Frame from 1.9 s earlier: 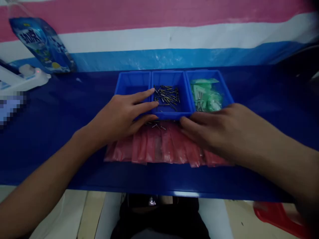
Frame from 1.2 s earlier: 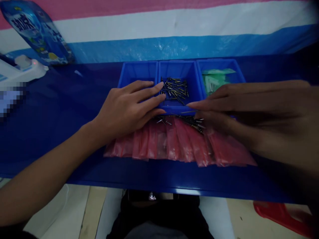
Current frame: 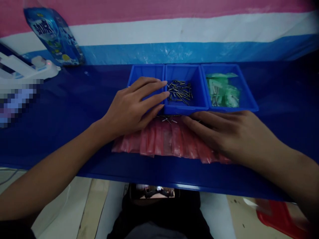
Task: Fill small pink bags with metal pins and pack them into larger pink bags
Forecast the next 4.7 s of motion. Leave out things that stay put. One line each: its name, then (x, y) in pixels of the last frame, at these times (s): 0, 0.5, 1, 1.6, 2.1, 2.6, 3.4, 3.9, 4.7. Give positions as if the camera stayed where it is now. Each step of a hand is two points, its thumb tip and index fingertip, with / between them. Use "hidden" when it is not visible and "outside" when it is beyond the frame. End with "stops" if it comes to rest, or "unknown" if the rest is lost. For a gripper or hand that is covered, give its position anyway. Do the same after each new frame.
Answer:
left hand: (161, 107)/(169, 95) (170, 96)/(162, 100) (162, 111)/(174, 99) (166, 110)/(168, 99) (164, 111)/(169, 99) (164, 110)/(170, 100) (165, 110)/(173, 98) (164, 110)/(170, 99) (166, 109)/(168, 99)
right hand: (204, 124)/(184, 121) (199, 116)/(191, 118) (208, 106)/(198, 94) (200, 121)/(190, 115) (200, 128)/(186, 125) (203, 111)/(201, 103) (200, 124)/(185, 123) (192, 121)/(193, 122) (191, 121)/(179, 122)

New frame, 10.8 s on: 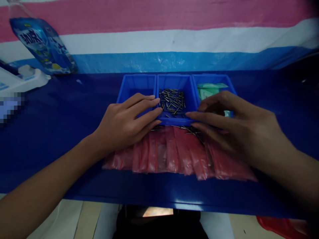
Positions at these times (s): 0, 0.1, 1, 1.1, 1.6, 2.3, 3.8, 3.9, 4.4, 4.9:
right hand: (197, 124)/(191, 115) (199, 124)/(191, 119) (198, 139)/(187, 141) (196, 138)/(190, 142) (206, 114)/(199, 105) (199, 132)/(186, 130) unknown

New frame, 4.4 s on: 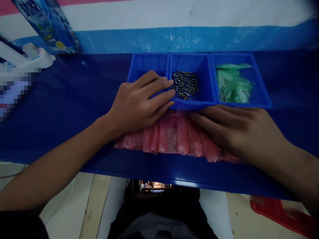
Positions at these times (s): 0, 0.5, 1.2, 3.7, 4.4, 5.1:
right hand: (208, 119)/(191, 117) (208, 122)/(189, 119) (207, 118)/(201, 118) (208, 121)/(204, 120) (212, 115)/(200, 111) (211, 122)/(192, 117)

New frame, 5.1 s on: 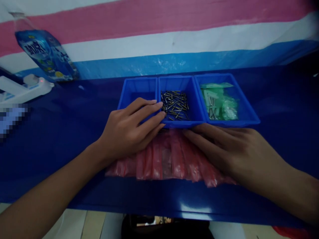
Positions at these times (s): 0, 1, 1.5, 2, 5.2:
right hand: (205, 141)/(185, 135) (207, 137)/(198, 145) (202, 181)/(187, 163) outside (185, 138)/(179, 142)

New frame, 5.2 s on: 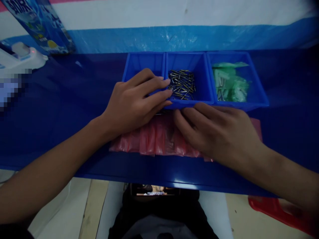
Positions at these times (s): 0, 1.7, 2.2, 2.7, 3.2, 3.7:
right hand: (190, 117)/(182, 122) (186, 111)/(190, 118) (202, 97)/(188, 91) (175, 121)/(166, 122) (190, 111)/(194, 112) unknown

